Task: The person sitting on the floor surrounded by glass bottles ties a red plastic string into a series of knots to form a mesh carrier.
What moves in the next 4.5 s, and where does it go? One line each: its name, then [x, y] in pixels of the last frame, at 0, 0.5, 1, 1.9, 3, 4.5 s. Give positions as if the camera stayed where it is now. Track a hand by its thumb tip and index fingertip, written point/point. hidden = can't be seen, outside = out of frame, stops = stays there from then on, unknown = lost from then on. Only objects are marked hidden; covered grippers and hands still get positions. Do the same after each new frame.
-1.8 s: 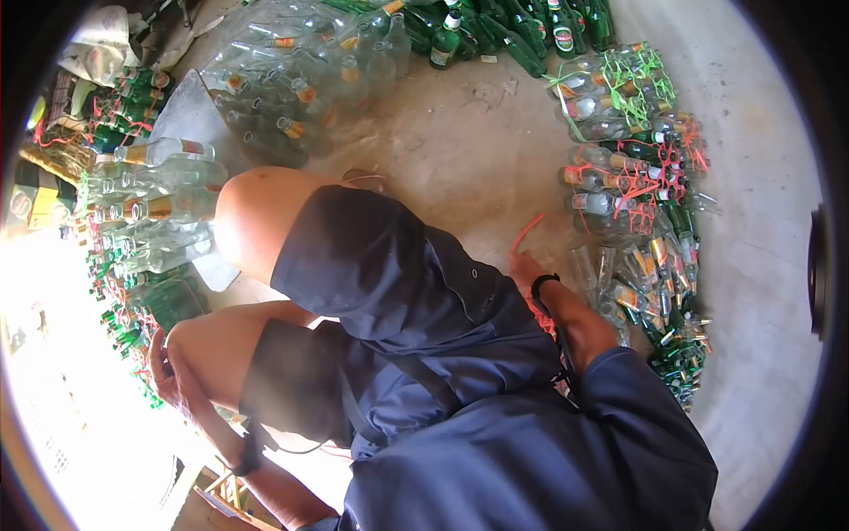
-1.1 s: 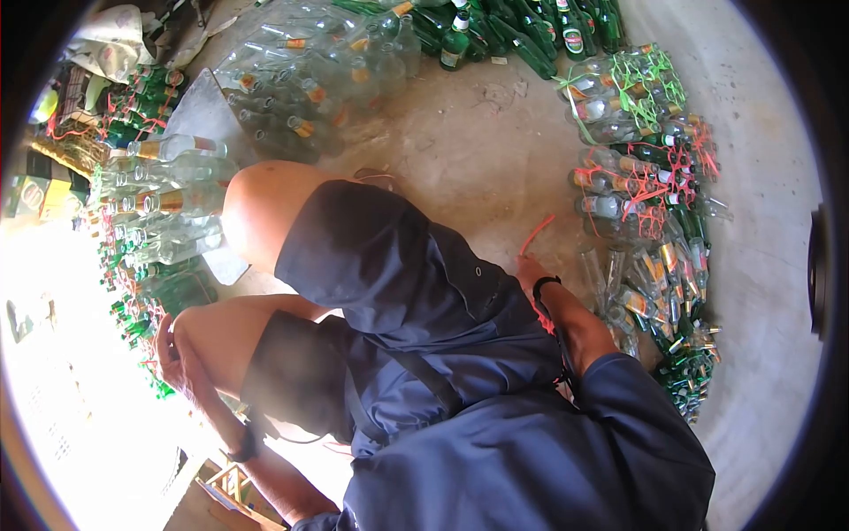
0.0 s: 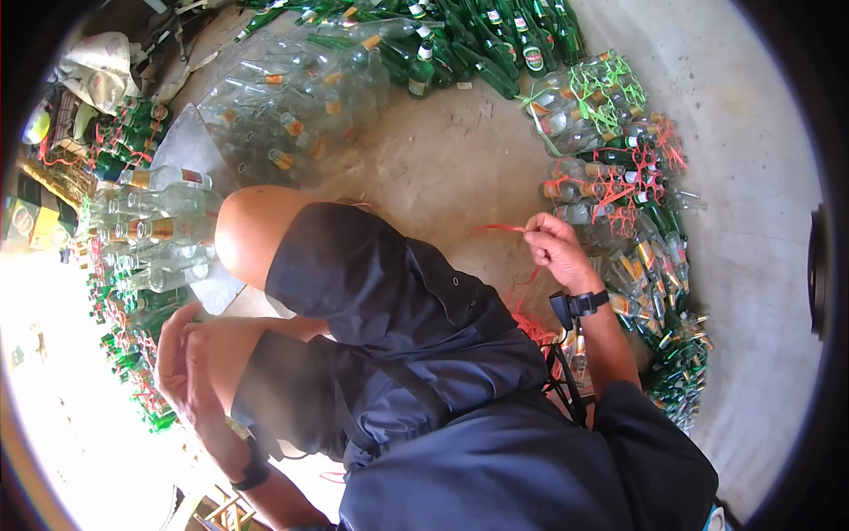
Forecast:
red plastic string: [523, 231] [444, 227] [395, 191] [448, 217] [263, 162] [335, 165]
left hand: [196, 333]/[192, 309] [446, 255]/[435, 193] [223, 192]/[250, 195] [432, 215]/[436, 207] [156, 209]/[175, 211] [331, 200]/[356, 206]
right hand: [529, 235]/[531, 233] [468, 237]/[467, 225] [520, 232]/[521, 238] [457, 223]/[458, 238] [531, 192]/[527, 203] [428, 196]/[429, 205]

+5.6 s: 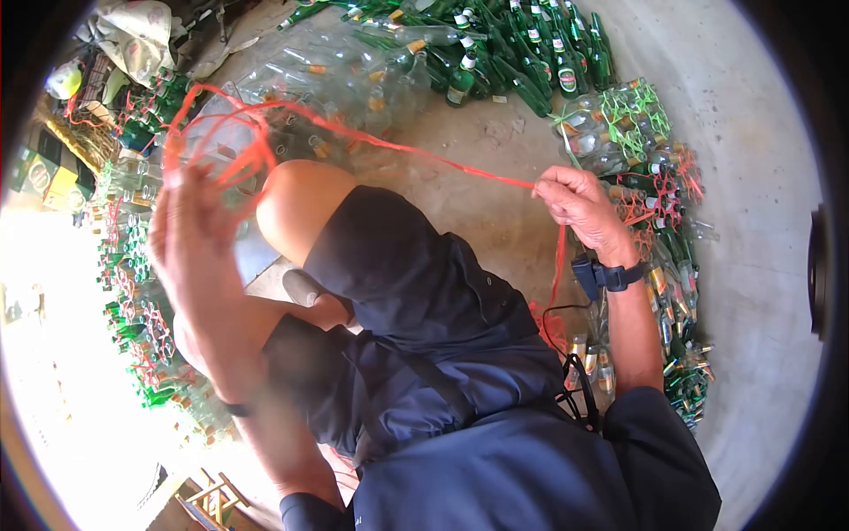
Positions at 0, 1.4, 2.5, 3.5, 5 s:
red plastic string: [285, 113] [318, 151] [540, 250] [340, 131] [249, 152]
left hand: [181, 168]/[204, 160] [189, 147]/[202, 151] [533, 225]/[520, 224] [228, 93]/[239, 103] [95, 158]/[106, 156]
right hand: [542, 185]/[540, 199] [544, 267]/[546, 281] [543, 237]/[541, 251] [552, 305]/[554, 310] [542, 299]/[540, 290]

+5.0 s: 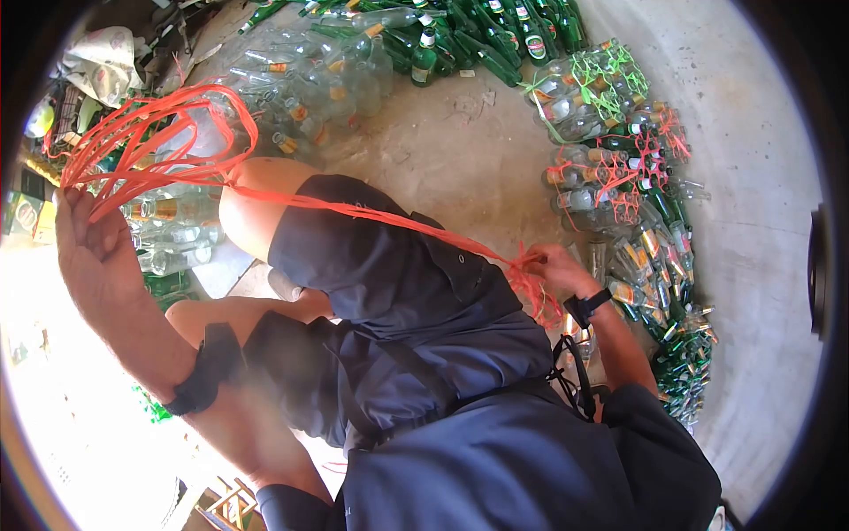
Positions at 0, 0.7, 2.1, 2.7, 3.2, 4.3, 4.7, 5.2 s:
red plastic string: [199, 162] [178, 155] [410, 138] [435, 180] [397, 158] [373, 170] [366, 177] [351, 184]
left hand: [64, 194]/[75, 190] [46, 218]/[55, 213] [413, 161]/[406, 179] [414, 162]/[413, 168] [367, 118]/[365, 125] [317, 129]/[312, 149] [299, 147]/[304, 155] [278, 149]/[284, 159]
right hand: [526, 271]/[522, 262] [470, 237]/[465, 244] [435, 192]/[442, 208] [474, 196]/[467, 187] [499, 261]/[490, 252] [562, 164]/[552, 162] [537, 152]/[530, 148] [511, 156]/[510, 149]

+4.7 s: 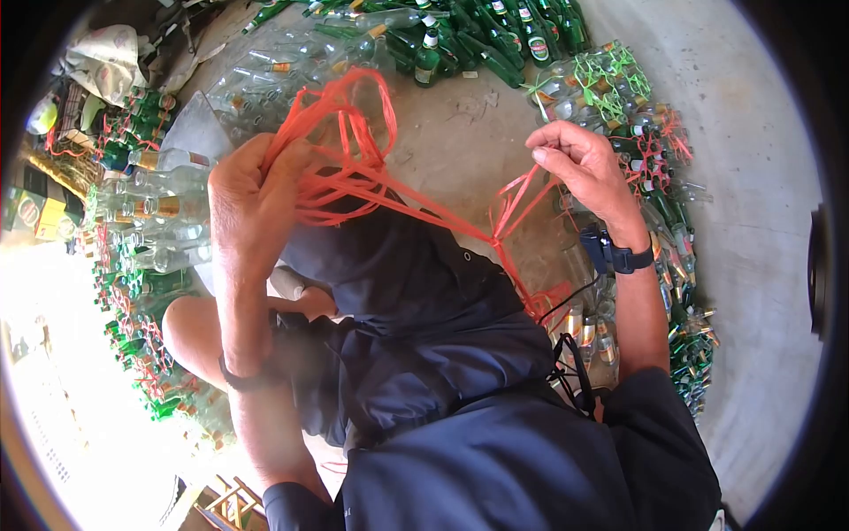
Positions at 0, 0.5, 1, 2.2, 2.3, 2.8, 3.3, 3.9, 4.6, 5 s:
red plastic string: [369, 175] [354, 182] [352, 174] [433, 158] [441, 167] [525, 235] [442, 176] [252, 181] [241, 355] [265, 361]
left hand: [302, 145]/[307, 152] [281, 146]/[287, 157] [284, 135]/[289, 149] [398, 128]/[395, 132] [410, 140]/[408, 146] [483, 199]/[468, 202] [372, 128]/[376, 129] [60, 259]/[68, 240] [160, 384]/[161, 370] [194, 383]/[196, 373]
right hand: [538, 152]/[532, 148] [513, 156]/[512, 149] [487, 271]/[492, 264] [543, 289]/[548, 296] [549, 291]/[549, 306] [600, 329]/[613, 340] [631, 247]/[647, 268] [619, 269]/[615, 301] [479, 277]/[472, 250] [383, 327]/[379, 305]

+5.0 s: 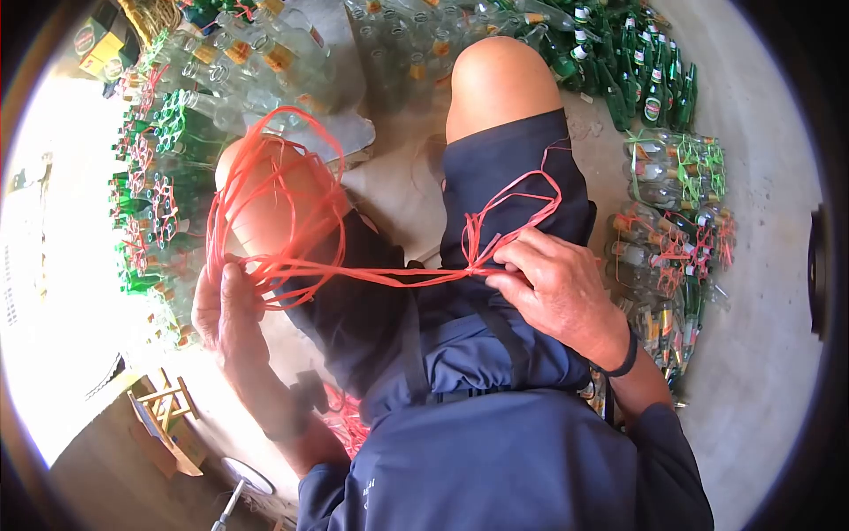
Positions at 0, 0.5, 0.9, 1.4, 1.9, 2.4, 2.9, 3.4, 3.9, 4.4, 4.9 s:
red plastic string: [345, 269] [347, 265] [364, 230] [461, 246] [479, 240] [482, 238] [474, 229] stops
left hand: [221, 265]/[227, 253] [227, 282]/[191, 258] [426, 293]/[422, 236] [441, 256]/[440, 246] [457, 250]/[456, 241] [462, 245]/[460, 237] [455, 235]/[456, 234] [452, 231]/[457, 233] [449, 224]/[453, 226] stops
right hand: [498, 285]/[509, 262] [500, 272]/[505, 270] [491, 273]/[493, 268] [487, 262]/[490, 254] [489, 248]/[492, 236] [498, 224]/[493, 227] [494, 247]/[502, 237] [496, 237]/[500, 229] [533, 221]/[538, 217] [579, 223]/[580, 218] [596, 185]/[596, 190]

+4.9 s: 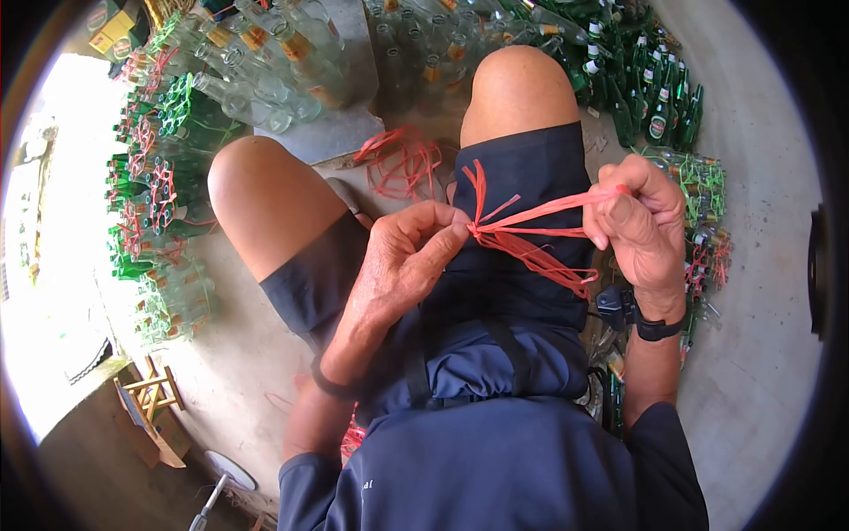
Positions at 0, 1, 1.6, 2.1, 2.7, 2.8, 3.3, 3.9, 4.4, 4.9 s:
red plastic string: [488, 230] [484, 223] [485, 224] [498, 225] [504, 230] [497, 225] [492, 229] [509, 220] [503, 225] [492, 232]
right hand: [617, 200]/[614, 205] [584, 151]/[599, 148] [649, 162]/[650, 156] [659, 139]/[658, 131] [720, 136]/[698, 127] [700, 123]/[688, 117] [745, 124]/[730, 155] [706, 107]/[704, 98] [684, 164]/[690, 117] [515, 243]/[516, 230]

